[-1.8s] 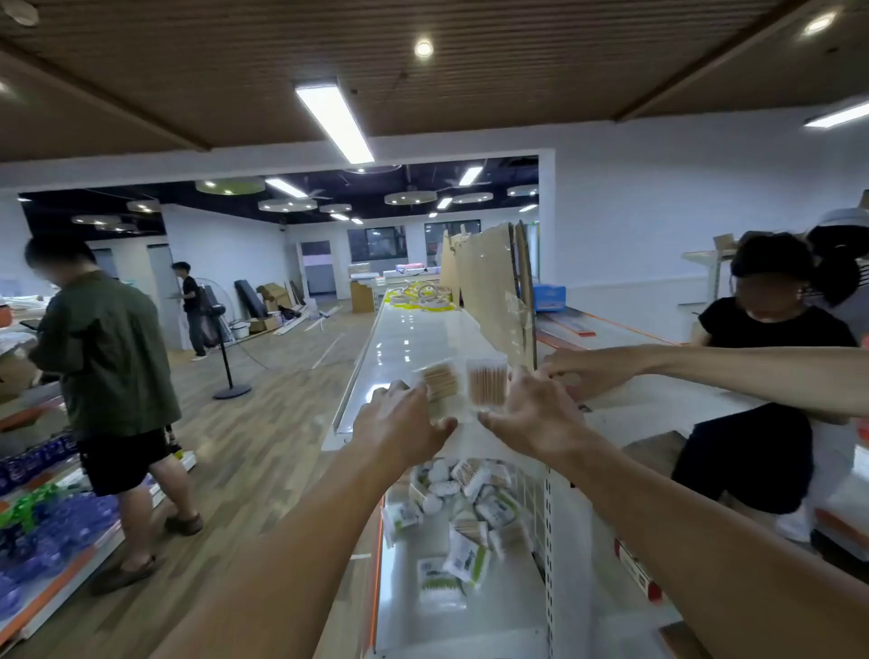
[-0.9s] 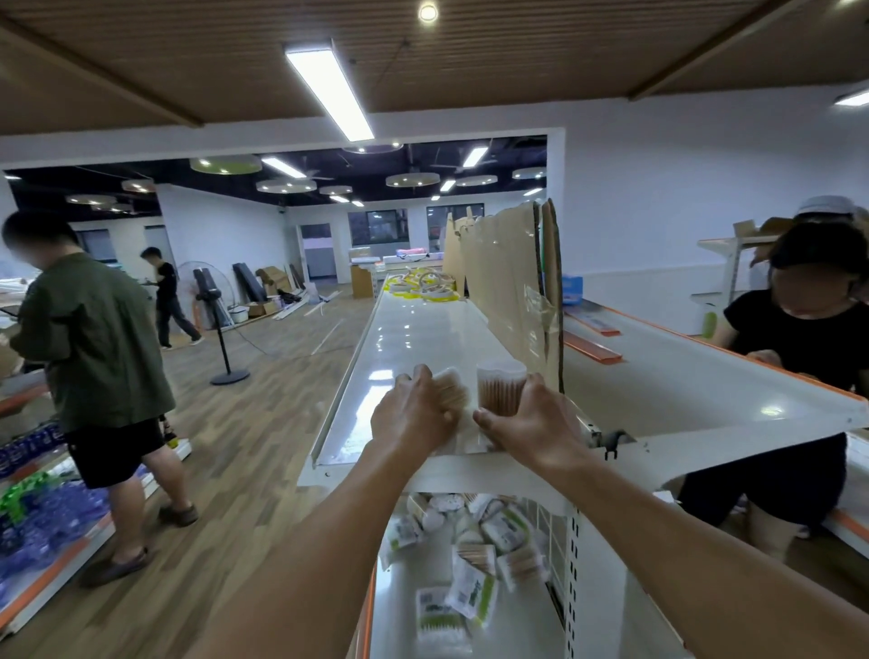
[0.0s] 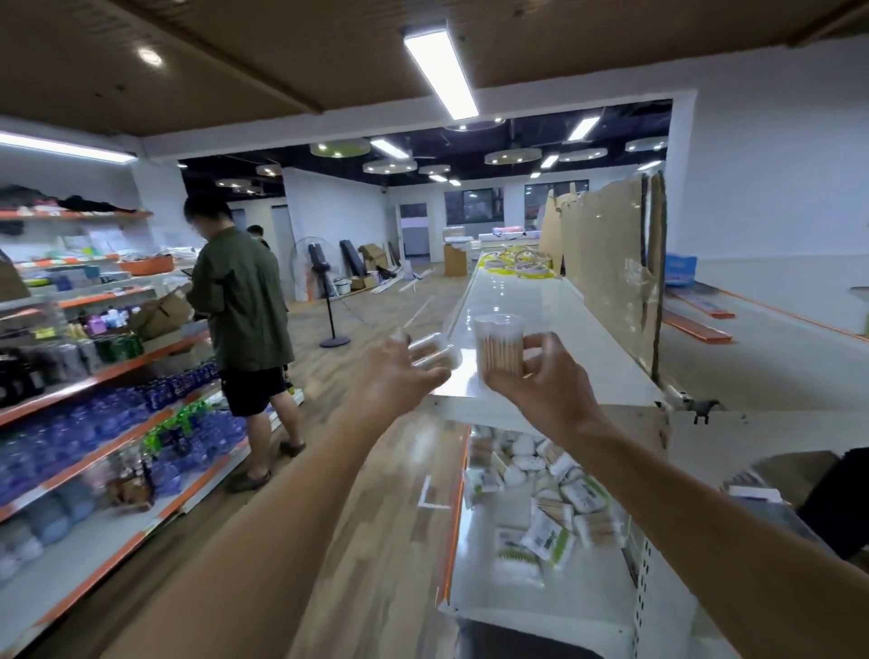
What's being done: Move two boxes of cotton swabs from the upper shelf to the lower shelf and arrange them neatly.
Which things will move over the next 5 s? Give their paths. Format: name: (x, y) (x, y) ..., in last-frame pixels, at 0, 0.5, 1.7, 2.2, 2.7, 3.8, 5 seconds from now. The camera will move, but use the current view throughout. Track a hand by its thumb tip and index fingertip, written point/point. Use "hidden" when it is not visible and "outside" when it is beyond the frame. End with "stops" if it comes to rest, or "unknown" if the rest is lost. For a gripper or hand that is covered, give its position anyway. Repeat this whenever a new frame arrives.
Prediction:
clear cotton swab box: (433, 355) (265, 454) (290, 373) (336, 339) (365, 313) (404, 280) (464, 287)
clear cotton swab box: (500, 348) (348, 427) (326, 373) (359, 335) (388, 310) (422, 279) (466, 283)
left hand: (448, 366)/(419, 352) (275, 450)/(266, 469) (291, 363)/(303, 375) (333, 330)/(343, 339) (369, 307)/(374, 314) (406, 276)/(409, 282) (461, 283)/(467, 289)
right hand: (483, 373)/(515, 350) (330, 460)/(353, 446) (314, 386)/(328, 384) (350, 344)/(362, 343) (380, 318)/(390, 318) (417, 284)/(424, 283) (461, 284)/(473, 284)

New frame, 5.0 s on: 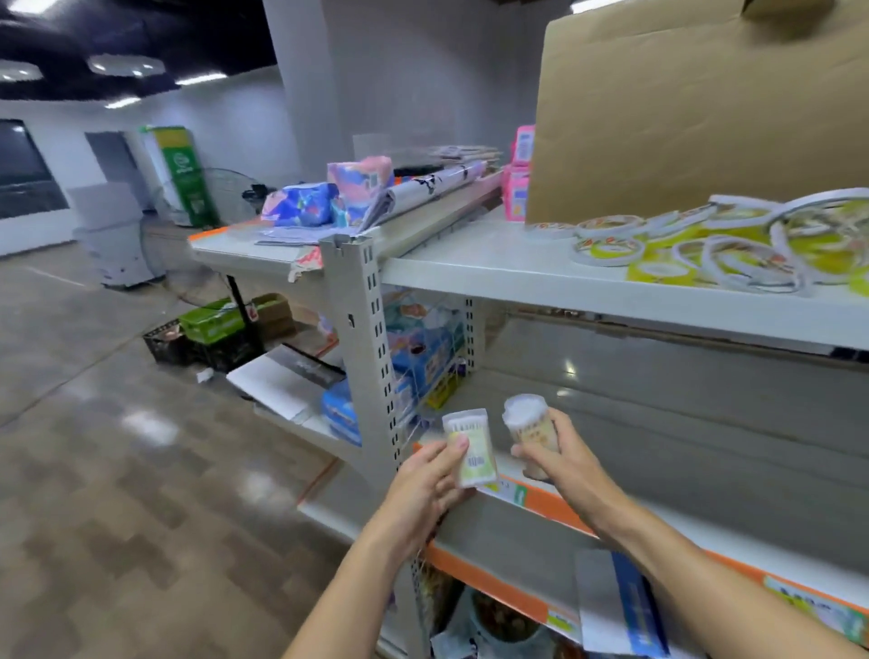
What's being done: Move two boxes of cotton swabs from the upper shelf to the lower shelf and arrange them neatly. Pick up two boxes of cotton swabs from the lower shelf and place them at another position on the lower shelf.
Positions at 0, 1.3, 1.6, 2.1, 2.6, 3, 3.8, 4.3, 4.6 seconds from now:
clear cotton swab box: (470, 447) (502, 381) (490, 379) (492, 370) (492, 371) (494, 370) (494, 370) hidden hidden
clear cotton swab box: (532, 432) (538, 388) (526, 384) (518, 376) (518, 375) (520, 375) (520, 375) hidden hidden
left hand: (470, 444)/(476, 447) (502, 387)/(498, 376) (491, 385)/(489, 373) (500, 379)/(486, 364) (501, 379)/(484, 362) (478, 402)/(485, 384) (709, 483)/(720, 481) outside outside
right hand: (514, 449)/(519, 414) (527, 401)/(535, 399) (513, 392)/(531, 384) (507, 385)/(529, 374) (503, 383)/(532, 371) (527, 412)/(547, 401) (751, 525)/(760, 519) outside unknown

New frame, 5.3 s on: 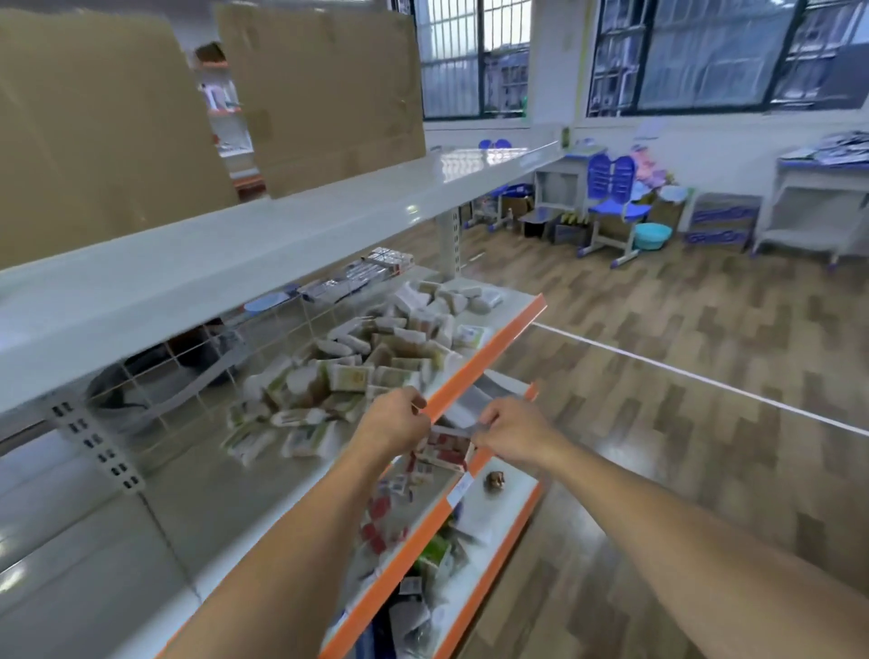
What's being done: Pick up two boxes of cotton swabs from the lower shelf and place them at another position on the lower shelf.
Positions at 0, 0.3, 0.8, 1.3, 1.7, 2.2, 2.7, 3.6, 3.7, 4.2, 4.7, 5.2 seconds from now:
clear cotton swab box: hidden hidden (427, 362) (413, 355) (418, 342) (403, 332) (391, 350) (331, 512) (310, 568) outside hidden hidden
clear cotton swab box: hidden hidden (438, 350) (447, 338) (456, 336) (444, 323) (423, 332) (330, 457) (314, 494) outside outside hidden
left hand: (421, 416)/(423, 407) (423, 361)/(417, 366) (425, 359)/(416, 356) (415, 367)/(413, 353) (434, 343)/(414, 344) (404, 309)/(410, 325) (392, 334)/(384, 339) (330, 480)/(303, 511) (305, 535)/(280, 563) outside unknown
right hand: (477, 437)/(491, 443) (482, 375)/(484, 382) (441, 365)/(444, 342) (448, 344)/(446, 335) (452, 320)/(451, 326) (434, 299)/(425, 315) (416, 327)/(406, 331) (327, 460)/(309, 458) (308, 500)/(294, 494) outside outside unknown

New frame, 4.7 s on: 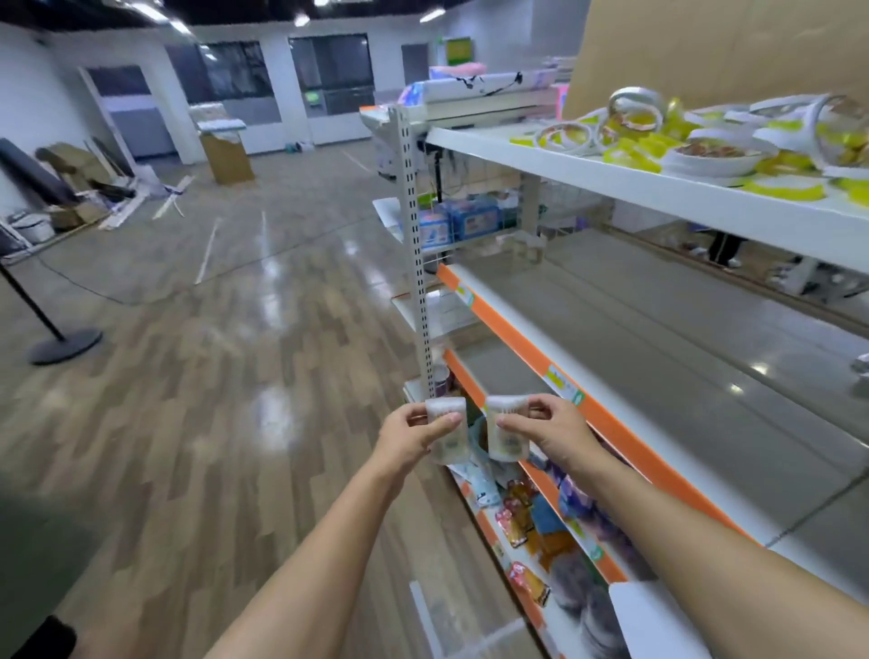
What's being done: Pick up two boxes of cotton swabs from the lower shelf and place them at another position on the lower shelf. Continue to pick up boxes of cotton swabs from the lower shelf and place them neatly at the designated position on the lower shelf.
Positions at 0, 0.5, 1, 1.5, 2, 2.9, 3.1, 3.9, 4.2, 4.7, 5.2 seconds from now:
clear cotton swab box: (448, 429) (428, 317) (448, 274) (477, 248) (490, 244) (505, 243) (506, 243) (507, 247) (507, 247) hidden hidden
clear cotton swab box: (506, 428) (470, 323) (476, 284) (498, 258) (509, 251) (516, 249) (517, 249) (519, 252) (519, 252) hidden hidden
left hand: (461, 416)/(448, 411) (437, 308)/(428, 309) (453, 268)/(447, 266) (482, 246)/(479, 241) (495, 245)/(494, 238) (509, 246)/(509, 236) (509, 246)/(509, 237) (501, 267)/(502, 270) (540, 292)/(546, 297) (605, 417)/(606, 425) (703, 605)/(693, 614)
right hand: (496, 423)/(508, 413) (462, 321)/(472, 315) (473, 283)/(481, 279) (493, 259)/(505, 255) (503, 255)/(514, 252) (508, 253)/(524, 247) (508, 254)/(525, 248) (523, 274)/(537, 276) (549, 304)/(561, 308) (590, 423)/(584, 425) (671, 619)/(676, 618)

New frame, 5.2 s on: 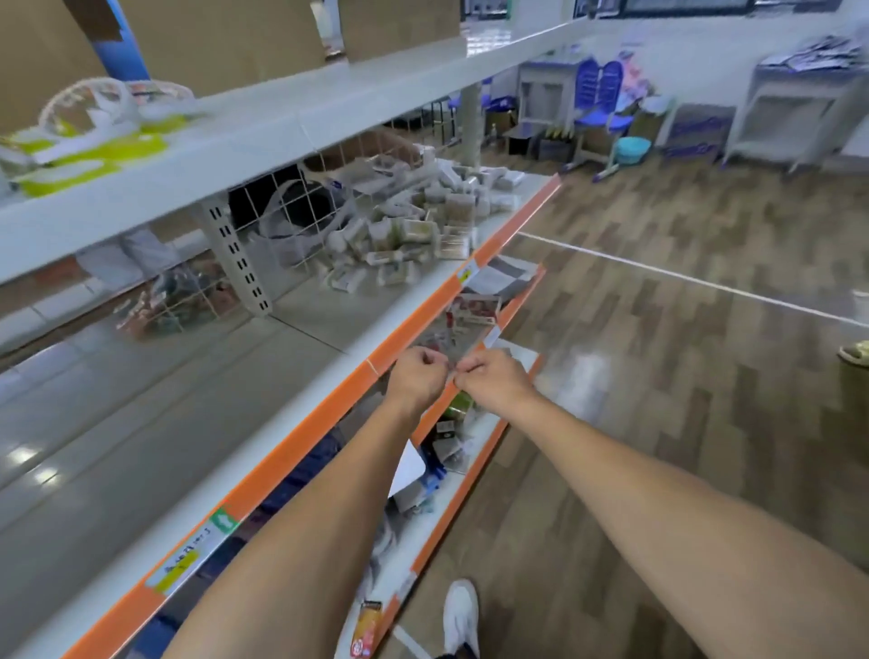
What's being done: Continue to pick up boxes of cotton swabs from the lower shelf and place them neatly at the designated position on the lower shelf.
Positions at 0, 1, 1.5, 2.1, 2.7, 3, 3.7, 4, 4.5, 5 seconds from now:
clear cotton swab box: hidden hidden (445, 243) (432, 226) (435, 213) (440, 215) (433, 200) (427, 212) (407, 237) (351, 295)
clear cotton swab box: hidden (464, 228) (470, 227) (457, 231) (464, 202) (468, 195) (452, 200) (444, 206) (417, 229) (363, 279)
left hand: (437, 367)/(446, 370) (478, 237)/(445, 238) (473, 243)/(429, 243) (448, 223)/(434, 229) (432, 198)/(428, 216) (440, 205)/(427, 209) (437, 199)/(431, 208) (433, 212)/(429, 213) (415, 234)/(408, 245) (361, 289)/(342, 304)
right hand: (458, 378)/(453, 378) (506, 233)/(502, 234) (482, 236)/(475, 227) (462, 242)/(453, 231) (467, 200)/(460, 218) (469, 201)/(459, 210) (455, 212)/(436, 212) (447, 217)/(431, 213) (424, 236)/(407, 234) (373, 287)/(355, 281)

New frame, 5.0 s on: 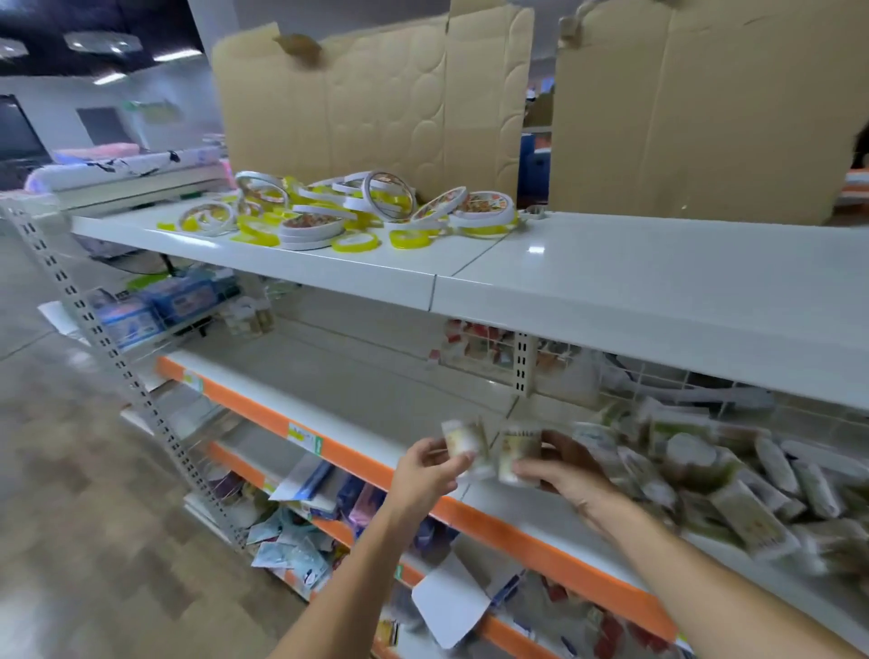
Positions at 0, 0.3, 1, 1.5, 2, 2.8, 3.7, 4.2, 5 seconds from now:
clear cotton swab box: (467, 444) (376, 435) (221, 417) (176, 376) (185, 344) (211, 327) (221, 326) stops
clear cotton swab box: (520, 452) (428, 437) (281, 411) (232, 373) (236, 348) (229, 333) (239, 331) stops
left hand: (472, 450)/(459, 441) (377, 444)/(370, 435) (224, 424)/(217, 416) (178, 384)/(170, 376) (186, 348)/(180, 340) (207, 335)/(209, 326) (216, 337)/(220, 321) (213, 341)/(216, 326) (229, 360)/(241, 357)
right hand: (511, 468)/(514, 445) (419, 453)/(427, 430) (273, 428)/(279, 403) (228, 385)/(231, 368) (228, 357)/(239, 344) (216, 344)/(232, 333) (229, 339)/(246, 331) (226, 345)/(251, 334) (244, 375)/(247, 372)

